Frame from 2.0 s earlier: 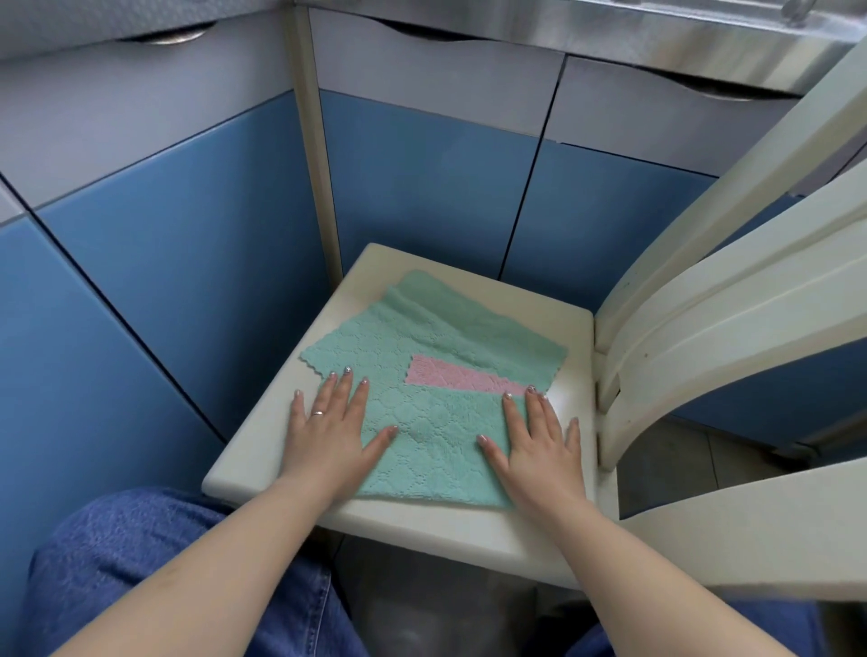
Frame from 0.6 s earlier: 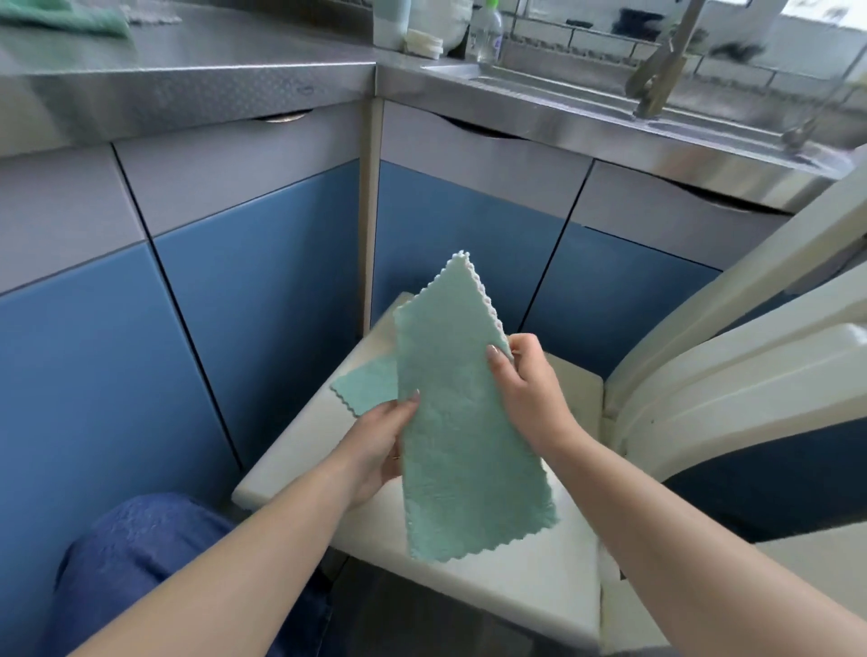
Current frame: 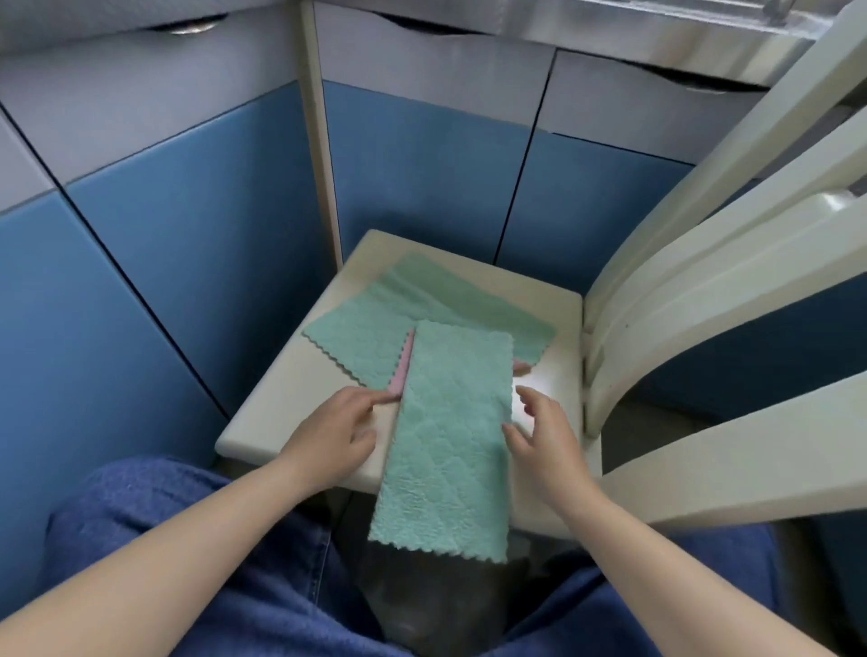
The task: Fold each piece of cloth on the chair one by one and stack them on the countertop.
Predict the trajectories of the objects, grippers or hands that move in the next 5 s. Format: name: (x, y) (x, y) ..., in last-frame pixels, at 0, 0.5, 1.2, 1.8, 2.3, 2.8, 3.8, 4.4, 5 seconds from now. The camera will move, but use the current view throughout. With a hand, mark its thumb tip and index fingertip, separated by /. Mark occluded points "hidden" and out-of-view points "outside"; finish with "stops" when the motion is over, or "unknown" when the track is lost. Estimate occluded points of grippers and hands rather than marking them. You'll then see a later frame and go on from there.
green quilted cloth: (450, 436) (450, 440) (463, 365) (460, 372) (456, 367) (458, 375) (430, 291) outside outside
left hand: (377, 425)/(395, 389) (371, 495)/(416, 436) (425, 347)/(424, 359) (411, 331)/(397, 321) (441, 371)/(430, 359) (408, 344)/(396, 316) (381, 267)/(372, 223) outside outside
right hand: (503, 422)/(512, 386) (504, 525)/(471, 454) (503, 355)/(502, 348) (518, 344)/(534, 330) (464, 371)/(471, 360) (502, 373)/(512, 359) (482, 281)/(469, 258) outside outside

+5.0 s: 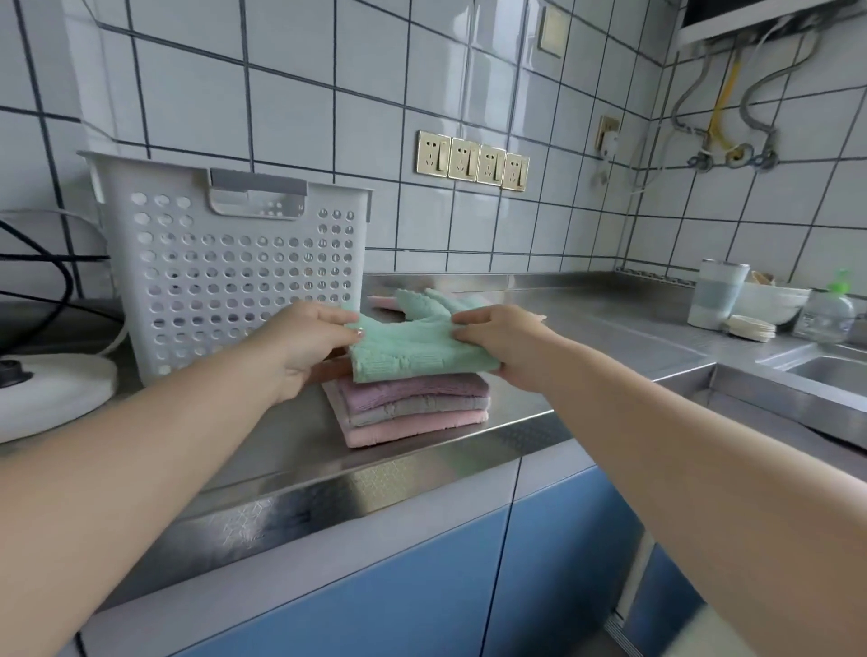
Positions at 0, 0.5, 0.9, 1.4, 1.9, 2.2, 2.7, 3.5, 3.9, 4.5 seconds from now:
green quilted cloth: (423, 348) (417, 350) (417, 386) (448, 362) (448, 362) hidden hidden hidden hidden hidden
left hand: (361, 338)/(365, 318) (366, 306)/(358, 292) (410, 351)/(389, 332) (444, 317)/(439, 304) (721, 546)/(720, 553) outside outside outside (808, 518)/(822, 523) outside
right hand: (444, 333)/(443, 321) (438, 304)/(444, 335) (416, 347)/(408, 339) (483, 314)/(476, 307) (853, 564)/(817, 543) outside outside outside outside outside

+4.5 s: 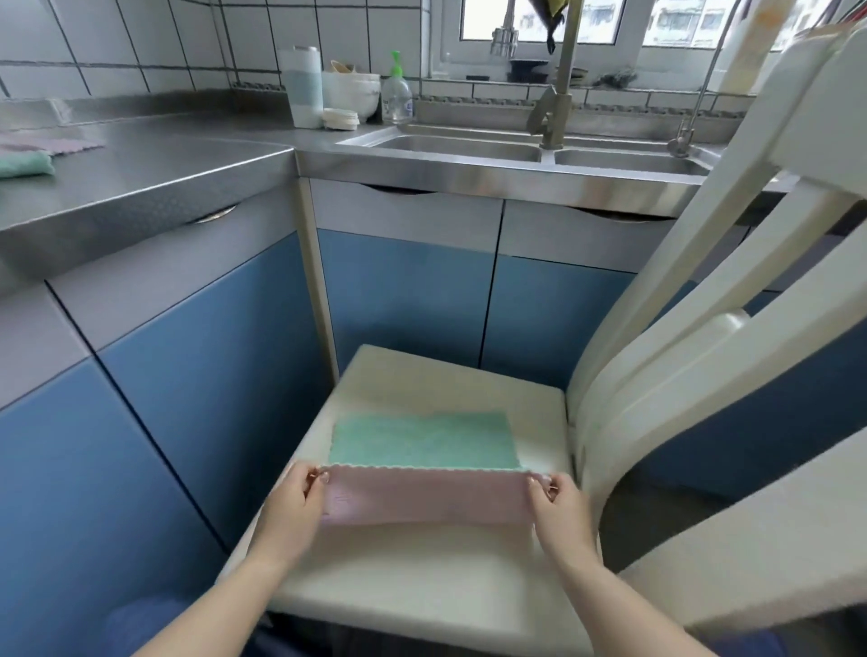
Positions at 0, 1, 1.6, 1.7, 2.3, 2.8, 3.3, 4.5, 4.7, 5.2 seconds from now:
pink and green two-sided cloth: (425, 474) (412, 496) (407, 492) (403, 493) (405, 497) (394, 503) (414, 585) (414, 494) stops
left hand: (322, 474)/(327, 489) (318, 466)/(317, 478) (314, 455)/(311, 453) (353, 469)/(359, 453) (368, 503)/(344, 464) (417, 588)/(428, 556) (325, 603)/(364, 579) (389, 510)/(355, 454) (387, 511)/(382, 474) (387, 480)/(384, 448)
right hand: (534, 478)/(536, 497) (499, 449)/(500, 459) (484, 430)/(480, 430) (444, 454)/(438, 447) (449, 502)/(459, 457) (426, 499)/(401, 478) (479, 590)/(450, 565) (461, 484)/(463, 500) (459, 488)/(460, 504) (453, 476)/(457, 445)

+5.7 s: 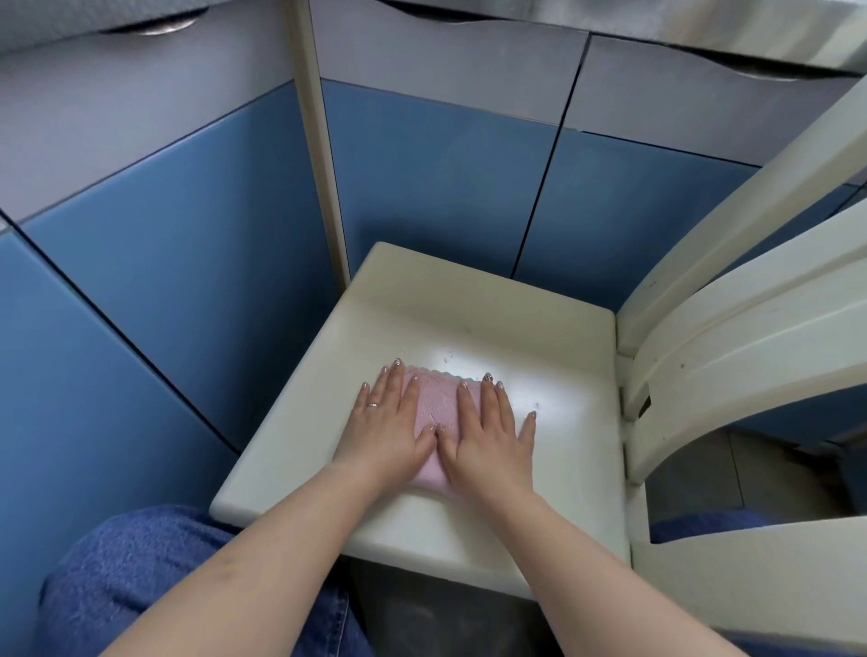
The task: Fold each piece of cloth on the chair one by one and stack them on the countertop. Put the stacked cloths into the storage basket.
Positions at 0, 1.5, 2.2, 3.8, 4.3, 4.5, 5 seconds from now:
pink and green two-sided cloth: (436, 420) (134, 203) hidden outside outside outside outside
left hand: (429, 419)/(413, 368) outside unknown
right hand: (445, 425)/(463, 381) (218, 134)/(185, 89) unknown

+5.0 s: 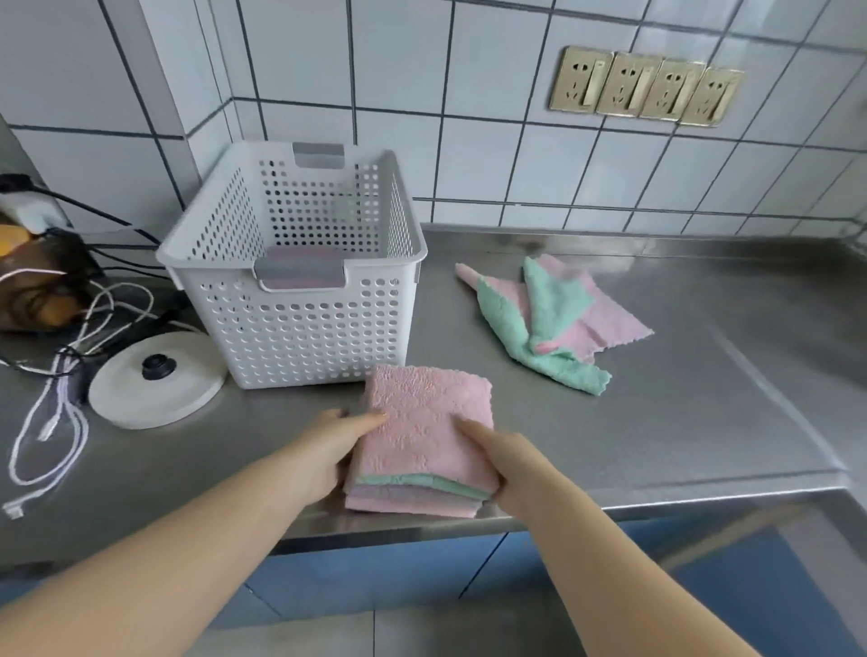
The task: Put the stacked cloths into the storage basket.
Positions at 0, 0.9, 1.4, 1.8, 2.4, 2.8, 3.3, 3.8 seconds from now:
green quilted cloth: (423, 482) (391, 206) (296, 141) (292, 153) (308, 238) (315, 263) (318, 277) (326, 288)
pink and green two-sided cloth: (427, 424) (412, 106) (312, 90) (302, 107) (309, 197) (311, 221) (314, 231) (311, 239)
stack of folded cloths: (413, 499) (398, 258) (304, 177) (295, 180) (305, 254) (311, 276) (317, 287) (325, 295)
left hand: (391, 417)/(370, 418) (350, 130)/(366, 160) (287, 104)/(297, 120) (285, 105)/(291, 126) (285, 186)/(272, 202) (288, 208)/(276, 220) (290, 220)/(268, 197) (318, 229)/(308, 222)
right hand: (444, 418)/(453, 442) (483, 67)/(466, 164) (371, 84)/(366, 121) (345, 93)/(344, 131) (333, 176)/(345, 224) (339, 212)/(350, 239) (341, 236)/(346, 255) (340, 240)/(337, 258)

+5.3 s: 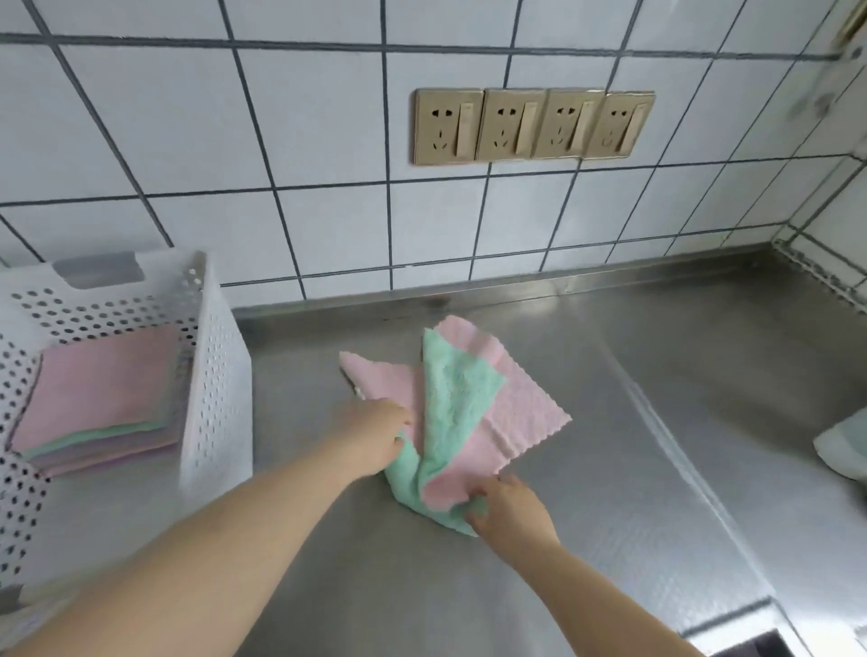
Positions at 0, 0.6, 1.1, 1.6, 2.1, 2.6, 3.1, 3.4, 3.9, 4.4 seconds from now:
green cloth with pink back: (404, 447) (397, 410) (418, 348) (491, 420) (536, 434) (499, 473) (457, 650) (451, 618) (444, 588) (449, 606)
pink and green two-sided cloth: (481, 400) (475, 359) (477, 342) (553, 528) stops
left hand: (402, 430)/(414, 415) (361, 401)/(359, 402) (360, 359)/(362, 361) (421, 478)/(421, 456) (423, 384)/(429, 366) (359, 557)/(364, 549) outside outside (331, 573)/(326, 582) (343, 595)/(346, 565)
right hand: (476, 505)/(469, 487) (492, 398)/(476, 391) (505, 357)/(505, 356) (700, 429)/(691, 420) (772, 367)/(742, 346) (715, 461)/(701, 463) (566, 654)/outside (548, 582)/(545, 585) (518, 526)/(524, 523) (524, 539)/(514, 509)

